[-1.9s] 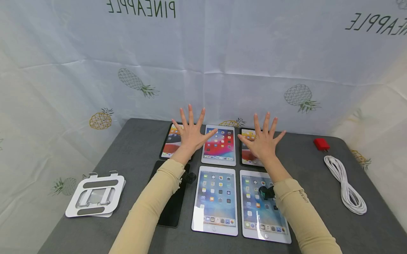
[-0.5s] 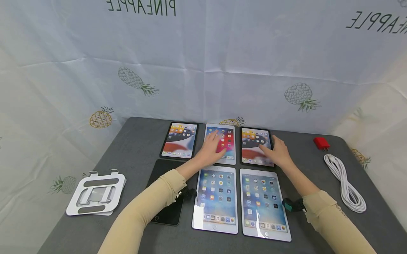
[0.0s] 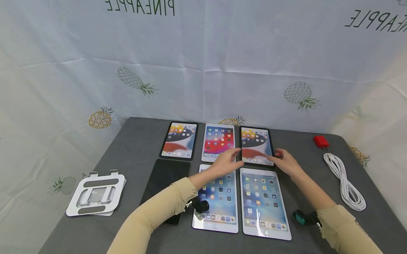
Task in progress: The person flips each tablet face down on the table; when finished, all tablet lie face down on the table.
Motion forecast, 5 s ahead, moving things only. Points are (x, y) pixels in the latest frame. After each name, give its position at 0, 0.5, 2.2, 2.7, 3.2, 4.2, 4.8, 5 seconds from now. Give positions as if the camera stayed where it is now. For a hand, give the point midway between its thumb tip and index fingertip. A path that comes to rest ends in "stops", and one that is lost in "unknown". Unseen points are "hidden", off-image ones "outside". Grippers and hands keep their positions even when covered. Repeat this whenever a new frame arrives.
grey tablet with black bezel: (257, 146) (257, 146) (256, 145) (257, 143) (260, 141) (248, 132) (236, 136) (238, 138)
left hand: (243, 156) (249, 159) (250, 157) (252, 160) (254, 159) (249, 144) (239, 147) (238, 146)

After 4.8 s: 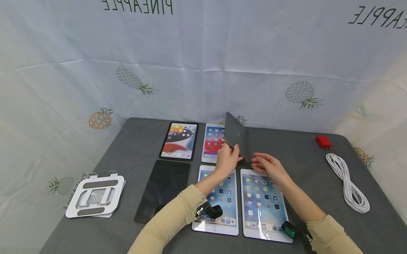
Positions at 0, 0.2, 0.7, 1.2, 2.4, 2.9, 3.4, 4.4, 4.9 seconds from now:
grey tablet with black bezel: (236, 137) (238, 138) (244, 142) (253, 145) (259, 146) stops
left hand: (239, 147) (239, 147) (244, 153) (240, 154) (247, 157) (247, 160) (246, 159) (246, 165) (246, 163)
right hand: (257, 156) (256, 156) (259, 159) (274, 160) (278, 160) (275, 162) (277, 165) stops

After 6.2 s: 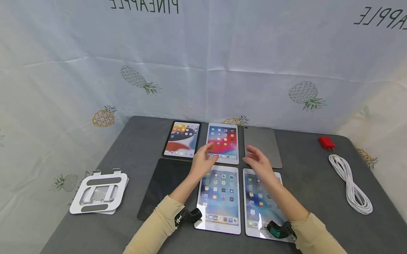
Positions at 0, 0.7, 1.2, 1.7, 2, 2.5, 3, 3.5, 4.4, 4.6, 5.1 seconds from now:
gold tablet with white bezel: (223, 143) (223, 143) (222, 142) (222, 142) (222, 143) (222, 140) (222, 139) (220, 137) (220, 133) (216, 133) (210, 135)
right hand: (247, 153) (239, 158) (238, 157) (239, 156) (240, 155) (241, 154) (239, 151) (235, 149) (229, 156) (229, 158) (225, 162)

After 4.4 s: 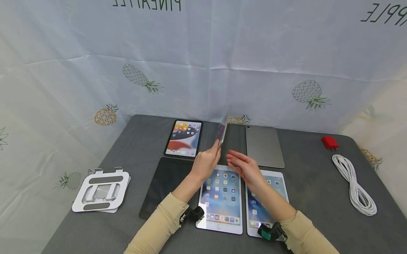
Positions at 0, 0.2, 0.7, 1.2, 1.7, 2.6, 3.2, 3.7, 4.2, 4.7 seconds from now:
gold tablet with white bezel: (222, 132) (219, 133) (212, 135) (215, 140) (220, 143) (222, 144) stops
left hand: (220, 146) (220, 146) (213, 147) (212, 149) (216, 153) (208, 156) stops
right hand: (231, 156) (231, 158) (227, 161) (226, 160) (234, 159) (235, 162) (239, 159) (237, 161) (239, 159) (239, 159)

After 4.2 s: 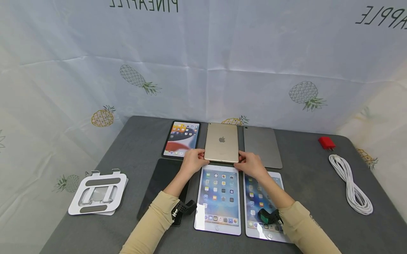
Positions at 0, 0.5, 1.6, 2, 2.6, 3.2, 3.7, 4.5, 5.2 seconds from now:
left hand: (207, 158) (207, 159) (207, 161) (206, 156) (187, 147) (163, 142) (160, 147) (165, 148) (170, 150)
right hand: (237, 160) (237, 160) (239, 160) (236, 157) (215, 151) (199, 152) (193, 155) (194, 153) (198, 150)

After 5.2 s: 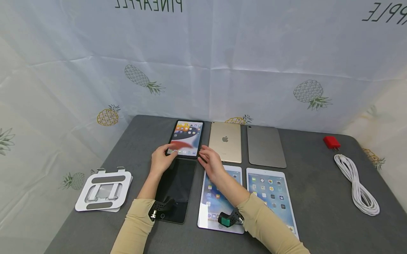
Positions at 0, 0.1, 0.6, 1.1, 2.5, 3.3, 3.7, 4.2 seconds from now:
grey tablet with black bezel: (186, 138) (185, 138) (188, 137) (189, 137) (181, 127) (179, 135) (187, 139) (188, 139)
left hand: (174, 149) (174, 149) (179, 152) (184, 153) (179, 142) (175, 144) (179, 148) (172, 150)

